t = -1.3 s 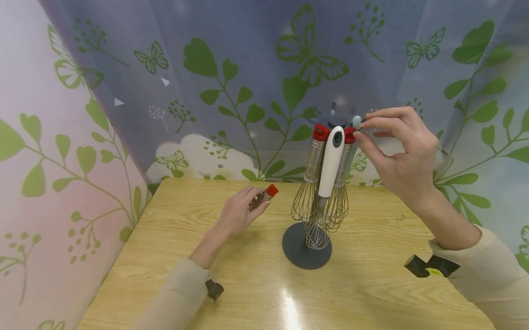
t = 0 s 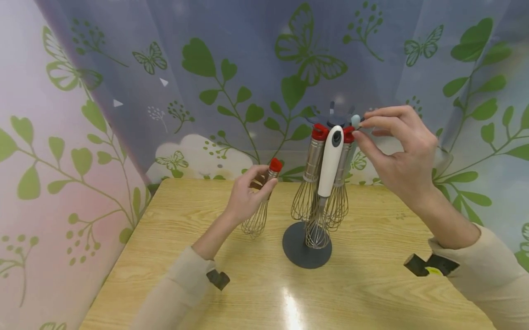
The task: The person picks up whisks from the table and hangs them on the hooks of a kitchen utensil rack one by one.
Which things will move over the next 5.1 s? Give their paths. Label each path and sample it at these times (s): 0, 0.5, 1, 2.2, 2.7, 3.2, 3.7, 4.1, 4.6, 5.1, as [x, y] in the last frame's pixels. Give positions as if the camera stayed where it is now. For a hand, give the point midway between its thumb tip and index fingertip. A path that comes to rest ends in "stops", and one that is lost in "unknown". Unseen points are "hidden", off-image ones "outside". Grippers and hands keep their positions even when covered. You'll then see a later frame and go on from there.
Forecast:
steel whisk with red cap: [264, 192] [268, 185] [273, 177] [281, 161] [281, 156] [281, 153] [281, 153] [282, 155] [285, 156] [290, 157]
left hand: [275, 177] [279, 167] [283, 161] [292, 142] [292, 135] [295, 133] [295, 132] [298, 134] stops

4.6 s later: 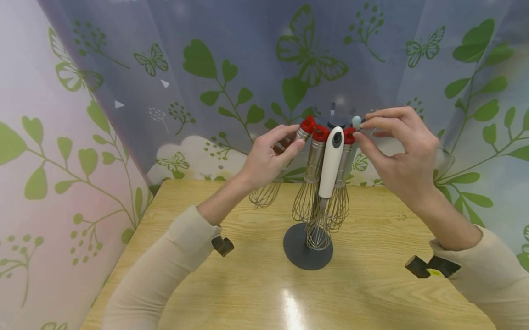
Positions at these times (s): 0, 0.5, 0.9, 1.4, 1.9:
steel whisk with red cap: [286, 158] [291, 158] [294, 158] [298, 160] [301, 161]

